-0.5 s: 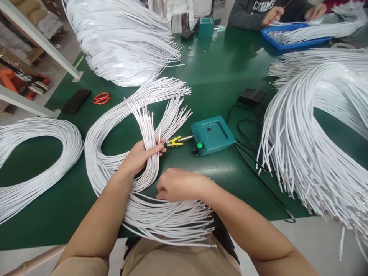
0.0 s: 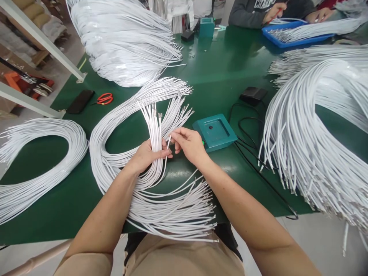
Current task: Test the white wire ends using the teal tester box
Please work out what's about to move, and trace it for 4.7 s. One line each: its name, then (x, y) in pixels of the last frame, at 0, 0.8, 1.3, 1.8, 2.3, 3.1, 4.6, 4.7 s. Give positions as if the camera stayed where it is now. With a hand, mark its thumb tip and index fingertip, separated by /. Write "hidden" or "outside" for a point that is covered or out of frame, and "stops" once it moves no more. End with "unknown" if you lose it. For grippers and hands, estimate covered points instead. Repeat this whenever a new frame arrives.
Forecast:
single white wire: (166, 163) (166, 166) (165, 164) (166, 164) (166, 164) (168, 167) (163, 153) (164, 154)
left hand: (171, 152)/(165, 147) (171, 148)/(161, 146) (170, 147)/(161, 145) (170, 148)/(161, 146) (168, 147)/(167, 131) (170, 146)/(167, 137) (167, 145)/(167, 140) (168, 147)/(168, 140)
right hand: (170, 134)/(172, 140) (164, 139)/(170, 141) (169, 132)/(169, 137) (169, 132)/(168, 140) (167, 136)/(167, 139) (184, 138)/(181, 140) unknown

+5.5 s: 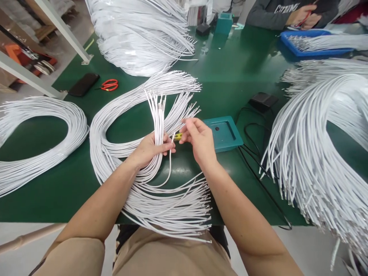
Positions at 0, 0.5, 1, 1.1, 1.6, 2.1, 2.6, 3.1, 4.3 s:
single white wire: (170, 163) (170, 162) (172, 164) (172, 163) (171, 162) (170, 163) (170, 164) (171, 164) (165, 149)
left hand: (175, 145)/(164, 142) (174, 143)/(164, 140) (178, 146)/(168, 142) (178, 147)/(166, 142) (174, 143)/(172, 128) (172, 145)/(174, 133) (172, 144)/(171, 133) (174, 145)/(170, 135) (170, 141)/(169, 136)
right hand: (184, 120)/(182, 124) (172, 131)/(175, 136) (173, 126)/(172, 138) (173, 126)/(173, 138) (172, 133)/(172, 134) (172, 136)/(172, 142) (189, 135)/(185, 136) (190, 133)/(185, 136) (157, 187)/(166, 189)

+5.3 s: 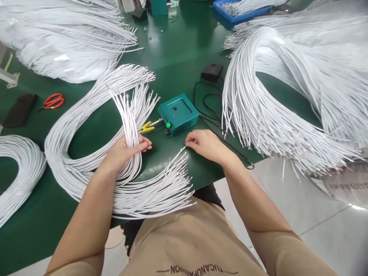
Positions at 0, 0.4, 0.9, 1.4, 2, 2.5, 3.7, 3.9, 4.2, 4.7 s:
bunch of white wires: (132, 140) (120, 139) (117, 135) (120, 135) (121, 135) (123, 134) (130, 135) (127, 136) (122, 135) (121, 135)
single white wire: hidden (145, 155) (141, 150) (142, 150) (141, 150) (144, 152) (148, 153) (147, 153) (147, 167) (133, 140)
left hand: (148, 144)/(143, 142) (141, 140)/(128, 141) (135, 134)/(125, 134) (138, 134)/(129, 133) (137, 134)/(134, 122) (137, 134)/(135, 123) (141, 138)/(138, 128) (139, 138)/(136, 128) (136, 138)/(133, 130) (133, 133)/(135, 131)
right hand: (188, 142)/(186, 144) (135, 123)/(135, 127) (132, 122)/(131, 128) (138, 126)/(135, 129) (134, 120)/(135, 123) (149, 122)/(147, 123) (155, 113)/(153, 109) (158, 111)/(157, 102) (129, 149)/(134, 149) (136, 149)/(144, 154)

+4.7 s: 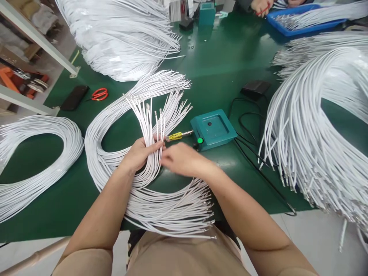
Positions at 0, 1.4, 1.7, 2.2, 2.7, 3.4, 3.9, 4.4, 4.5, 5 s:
right hand: (162, 160)/(168, 166) (163, 134)/(167, 139) (164, 126)/(164, 136) (165, 127)/(165, 138) (163, 135)/(163, 136) (165, 136)/(165, 141) (176, 135)/(173, 134) (181, 135)/(179, 138) (181, 134)/(179, 139) (191, 124)/(189, 113)

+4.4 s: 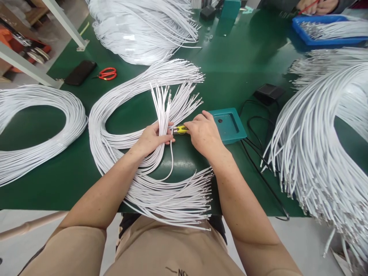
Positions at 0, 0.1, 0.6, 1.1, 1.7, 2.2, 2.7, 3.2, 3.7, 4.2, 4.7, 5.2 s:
single white wire: (172, 156) (172, 156) (172, 157) (169, 136) (171, 130) hidden hidden hidden hidden hidden hidden hidden
left hand: (174, 137)/(173, 125) (175, 138)/(173, 126) (175, 138)/(173, 128) (172, 135)/(169, 122) (174, 139)/(171, 130) (176, 135)/(166, 132) (175, 134)/(166, 131) (181, 139)/(168, 134) (176, 134)/(169, 126) (175, 134)/(174, 123) (177, 136)/(173, 125) (177, 138)/(173, 128)
right hand: (190, 128)/(186, 131) (190, 127)/(187, 131) (202, 118)/(202, 107) (156, 163)/(162, 164) (179, 121)/(179, 123) (170, 127)/(173, 128) (175, 124)/(179, 131) (174, 118)/(176, 132) (176, 118)/(175, 128) (177, 127)/(175, 129) (194, 128)/(188, 130) (193, 124)/(191, 122)

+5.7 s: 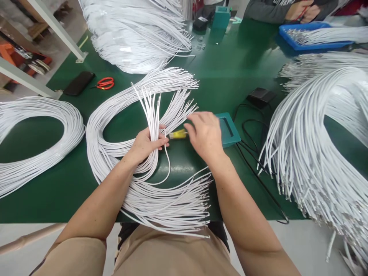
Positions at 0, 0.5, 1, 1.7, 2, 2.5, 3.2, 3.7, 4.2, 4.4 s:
single white wire: (168, 159) (158, 149) hidden hidden hidden hidden hidden hidden hidden hidden
single white wire: hidden hidden (165, 155) (168, 160) (168, 159) (170, 161) (169, 159) (167, 159) stops
left hand: (170, 140)/(166, 128) (168, 138)/(167, 132) (169, 145)/(166, 137) (172, 142)/(161, 136) (172, 142)/(161, 136) (175, 144)/(163, 139) (170, 141)/(170, 128) stops
right hand: (186, 126)/(184, 122) (155, 185)/(161, 186) (170, 132)/(172, 137) (164, 136)/(170, 139) (169, 134)/(171, 138) (166, 127)/(174, 139) (170, 132)/(169, 134) (167, 132)/(169, 137) (175, 133)/(172, 137) (177, 127)/(172, 132)

